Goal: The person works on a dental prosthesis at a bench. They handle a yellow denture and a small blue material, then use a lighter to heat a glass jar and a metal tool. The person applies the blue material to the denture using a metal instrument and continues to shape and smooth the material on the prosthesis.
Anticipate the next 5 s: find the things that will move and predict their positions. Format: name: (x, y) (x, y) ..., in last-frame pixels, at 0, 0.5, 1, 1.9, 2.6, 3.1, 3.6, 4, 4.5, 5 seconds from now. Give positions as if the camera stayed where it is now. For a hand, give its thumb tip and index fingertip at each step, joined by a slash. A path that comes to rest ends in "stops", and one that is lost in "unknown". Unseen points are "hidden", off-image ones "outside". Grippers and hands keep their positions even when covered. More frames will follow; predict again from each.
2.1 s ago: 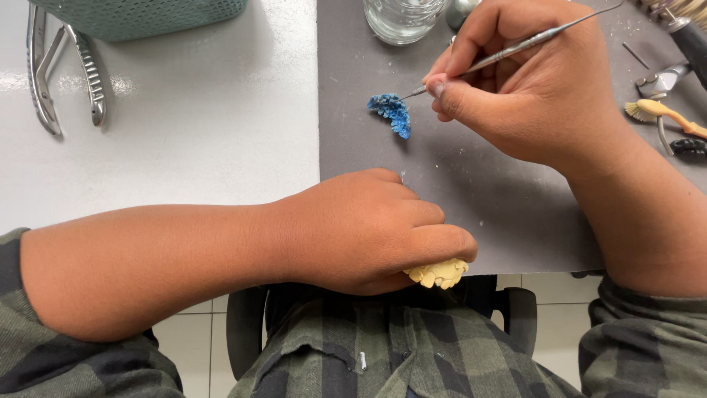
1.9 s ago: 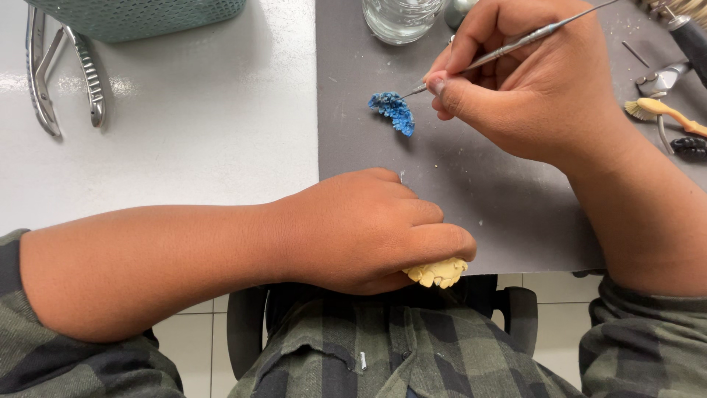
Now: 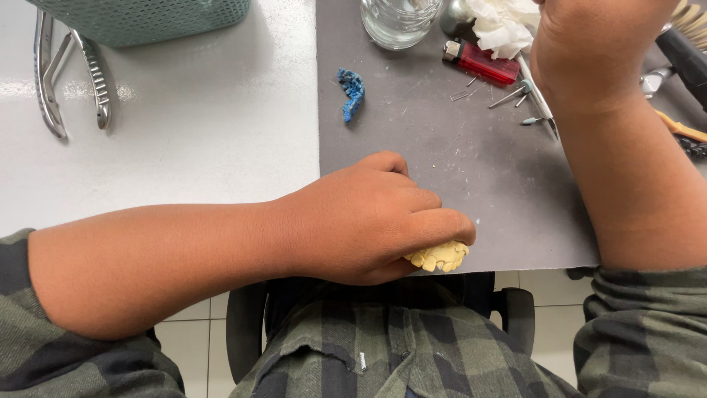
yellow dental model: (439, 255) (434, 197) (426, 172) (411, 118) (411, 131) (413, 135) stops
metal dental wax instrument: hidden hidden hidden (589, 46) (564, 98) (562, 104) (562, 106) (562, 109) (562, 110) (561, 115)
left hand: (427, 268)/(464, 241) (428, 221)/(461, 180) (432, 194)/(450, 155) (429, 140)/(443, 104) (420, 151)/(435, 106) (421, 154)/(434, 111) (419, 156)/(439, 110) stops

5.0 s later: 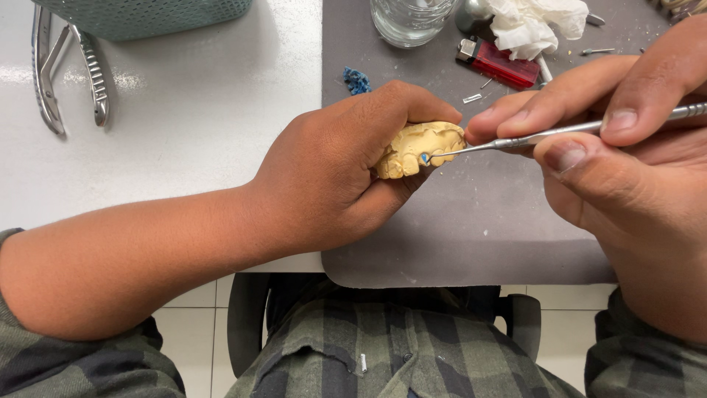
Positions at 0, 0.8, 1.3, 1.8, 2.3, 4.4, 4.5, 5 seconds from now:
yellow dental model: (420, 147) (419, 149) (418, 148) (419, 148) (418, 151) (441, 209) (439, 202) (438, 178)
left hand: (424, 167)/(446, 121) (424, 170)/(446, 123) (423, 170)/(445, 122) (425, 171)/(448, 121) (425, 173)/(446, 121) (423, 233)/(467, 192) (422, 227)/(467, 185) (442, 202)/(470, 163)
right hand: (572, 142)/(619, 110) (567, 144)/(614, 111) (563, 143)/(601, 122) (569, 144)/(608, 125) (569, 145)/(609, 138) unknown

